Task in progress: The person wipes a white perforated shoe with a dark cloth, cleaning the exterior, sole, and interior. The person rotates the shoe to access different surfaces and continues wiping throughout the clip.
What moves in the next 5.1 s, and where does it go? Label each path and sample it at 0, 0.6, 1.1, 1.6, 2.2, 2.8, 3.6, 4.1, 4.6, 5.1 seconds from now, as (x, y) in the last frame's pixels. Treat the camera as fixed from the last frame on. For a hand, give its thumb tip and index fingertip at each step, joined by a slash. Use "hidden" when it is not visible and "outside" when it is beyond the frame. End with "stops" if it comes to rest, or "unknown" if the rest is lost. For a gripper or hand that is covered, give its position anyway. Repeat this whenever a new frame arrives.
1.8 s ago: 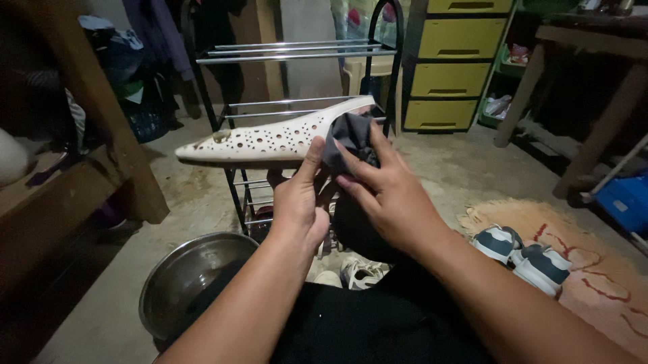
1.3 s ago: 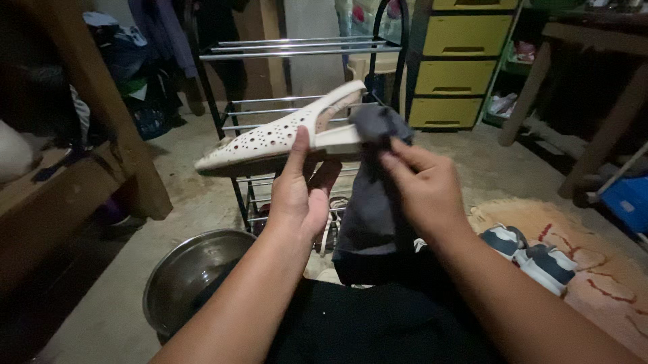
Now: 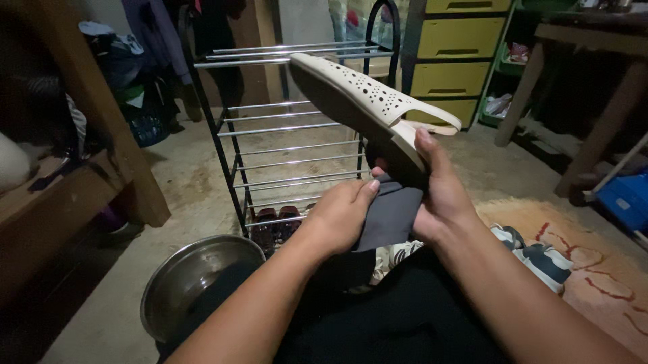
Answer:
white perforated slingback shoe: (370, 106) (327, 140) (313, 144) (295, 149) (300, 147) (320, 144) (272, 134) (271, 135) (265, 149) (288, 156)
dark gray cloth: (385, 217) (392, 239) (400, 230) (374, 190) (373, 195) (393, 236) (374, 170) (349, 201) (372, 163) (360, 162)
left hand: (375, 184)/(376, 193) (307, 141)/(334, 145) (317, 149)/(325, 150) (308, 145)/(326, 146) (313, 147)/(344, 146) (306, 141)/(335, 141) (246, 134)/(285, 131) (245, 143)/(283, 137) (262, 144)/(286, 144) (313, 147)/(331, 141)
right hand: (422, 132)/(392, 132) (399, 144)/(395, 170) (387, 155)/(402, 181) (360, 163)/(358, 147) (409, 117)/(384, 122) (379, 136)/(363, 122) (396, 129)/(392, 116) (365, 127)/(344, 141) (381, 121)/(387, 89) (359, 115)/(367, 113)

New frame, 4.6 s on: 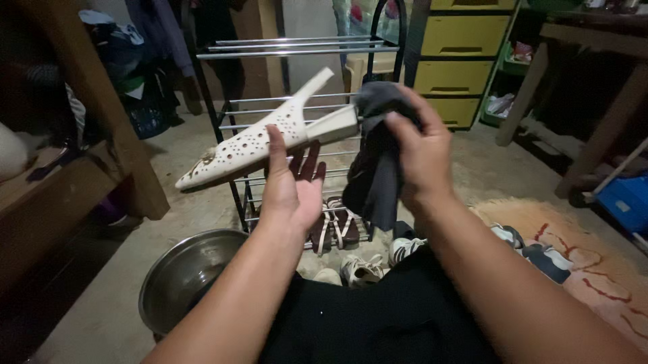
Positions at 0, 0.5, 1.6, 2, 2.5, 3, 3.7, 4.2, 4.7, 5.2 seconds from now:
white perforated slingback shoe: (268, 142) (293, 148) (306, 126) (346, 105) (367, 86) (312, 109) (337, 125) (375, 131) (347, 109) (331, 124)
dark gray cloth: (378, 157) (366, 156) (419, 219) (375, 205) (389, 181) (369, 176) (374, 131) (445, 107) (415, 211) (415, 151)
left hand: (266, 136)/(290, 136) (319, 140)/(336, 134) (318, 152)/(336, 139) (324, 135)/(322, 154) (357, 172)/(350, 146) (319, 142)/(327, 142) (350, 162)/(362, 156) (357, 164)/(379, 177) (331, 143)/(357, 148) (323, 149)/(340, 154)
right hand: (388, 114)/(395, 81) (366, 108)/(373, 106) (399, 121)/(361, 147) (386, 129)/(378, 122) (395, 114)/(400, 110) (358, 128)/(375, 137) (357, 124)/(357, 86) (445, 11)/(439, 17) (377, 128)/(357, 134) (456, 75)/(450, 75)

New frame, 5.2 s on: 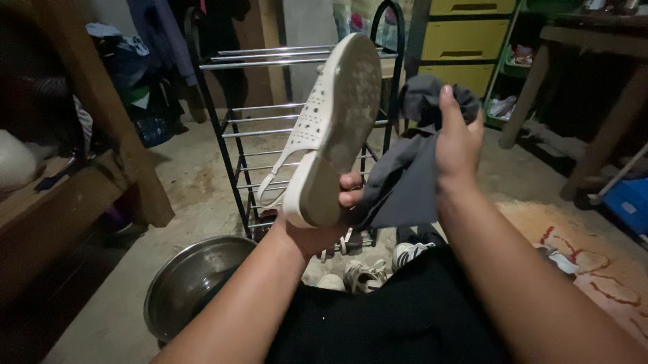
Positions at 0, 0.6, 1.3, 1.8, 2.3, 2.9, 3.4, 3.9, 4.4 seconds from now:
white perforated slingback shoe: (332, 131) (377, 149) (374, 154) (375, 148) (366, 145) (366, 149) (371, 154) (324, 138) (334, 151)
dark gray cloth: (415, 157) (423, 139) (392, 164) (380, 193) (372, 214) (399, 197) (371, 183) (381, 196) (384, 244)
left hand: (324, 156)/(341, 160) (359, 160)/(367, 137) (347, 171)/(341, 154) (338, 171)/(346, 156) (325, 152)/(334, 158) (331, 163)/(332, 142) (339, 160)/(342, 151) (290, 144)/(303, 147) (318, 158)/(332, 151)
right hand: (453, 82)/(447, 82) (423, 81)/(422, 59) (386, 168)/(375, 131) (376, 184)/(354, 156) (381, 212)/(339, 198) (382, 175)/(389, 161) (360, 169)/(345, 142) (407, 130)/(401, 111) (368, 185)/(358, 173)

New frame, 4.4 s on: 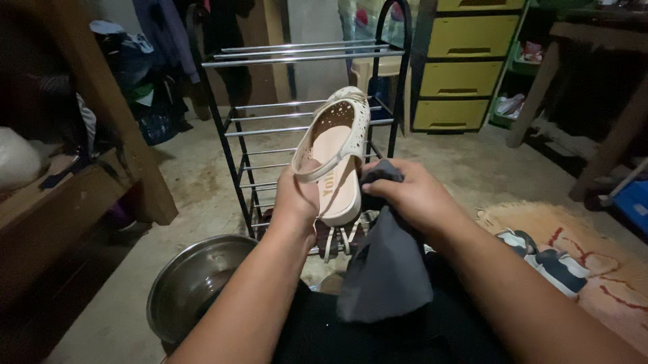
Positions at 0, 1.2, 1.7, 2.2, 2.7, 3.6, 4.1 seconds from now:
white perforated slingback shoe: (336, 152) (250, 112) (247, 115) (243, 104) (241, 112) (246, 110) (249, 117)
dark gray cloth: (387, 248) (367, 245) (365, 241) (362, 241) (346, 158) (347, 172) (354, 171)
left hand: (319, 159)/(334, 152) (236, 119)/(247, 114) (236, 111)/(241, 113) (236, 107)/(235, 107) (241, 127)/(233, 119) (244, 129)/(234, 119) (314, 132)/(309, 118)
right hand: (371, 187)/(361, 174) (349, 209)/(333, 195) (344, 207)/(329, 195) (346, 205)/(329, 190) (340, 116)/(329, 101) (340, 145)/(329, 124) (351, 142)/(334, 117)

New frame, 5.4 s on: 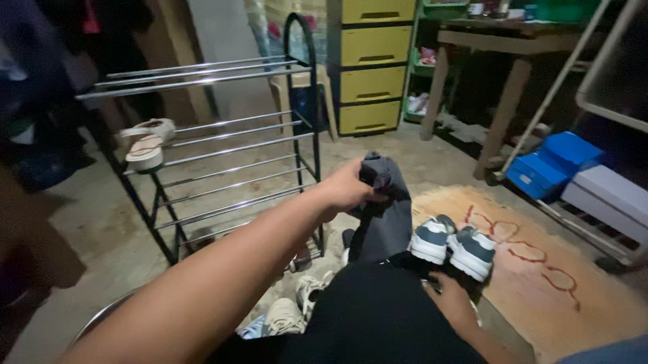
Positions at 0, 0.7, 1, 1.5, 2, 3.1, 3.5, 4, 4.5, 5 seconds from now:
dark gray cloth: (385, 207) (417, 208) (412, 210) (402, 220) (396, 219) (336, 173) (308, 203) (368, 165) (314, 142) (304, 145)
white perforated slingback shoe: hidden (456, 321) (457, 324) (455, 324) (444, 278) (326, 176) (276, 133) (249, 142) (230, 142) (218, 174)
left hand: (386, 199)/(389, 175) (425, 196)/(425, 172) (416, 198)/(415, 177) (406, 208)/(402, 186) (397, 201)/(379, 180) (344, 167)/(360, 184) (285, 159)/(279, 150) (245, 162)/(269, 157) (238, 173)/(230, 159) (230, 200)/(213, 179)
right hand: (422, 281)/(430, 272) (460, 345)/(472, 327) (452, 343)/(468, 328) (457, 336)/(464, 334) (444, 257)/(453, 252) (360, 186)/(357, 165) (346, 207)/(338, 145) (401, 143)/(388, 125) (338, 103)/(321, 109) (313, 108)/(318, 101)

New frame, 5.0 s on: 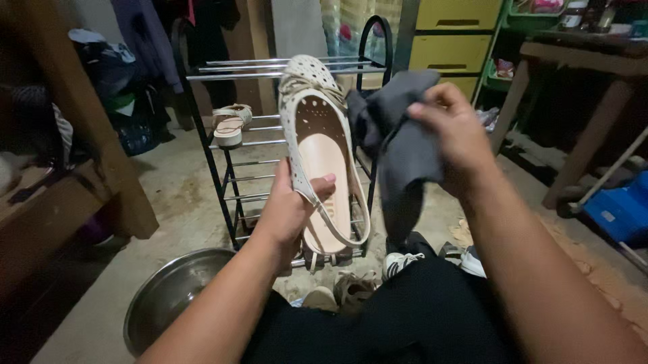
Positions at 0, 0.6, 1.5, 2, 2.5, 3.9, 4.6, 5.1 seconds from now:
dark gray cloth: (400, 142) (407, 128) (417, 147) (421, 133) (428, 124) (393, 133) (448, 124) (374, 147)
white perforated slingback shoe: (320, 157) (346, 173) (364, 200) (356, 181) (360, 189) (366, 178) (368, 175) (355, 189)
left hand: (331, 179)/(314, 160) (350, 215)/(333, 159) (357, 248)/(363, 186) (357, 223)/(358, 181) (365, 221)/(367, 183) (361, 212)/(339, 148) (359, 219)/(337, 160) (345, 217)/(333, 178)
right hand: (416, 109)/(420, 104) (427, 100)/(447, 54) (403, 92)/(408, 90) (446, 81)/(443, 71) (391, 144)/(386, 102) (376, 95)/(401, 83) (479, 67)/(480, 57) (365, 178)/(355, 151)

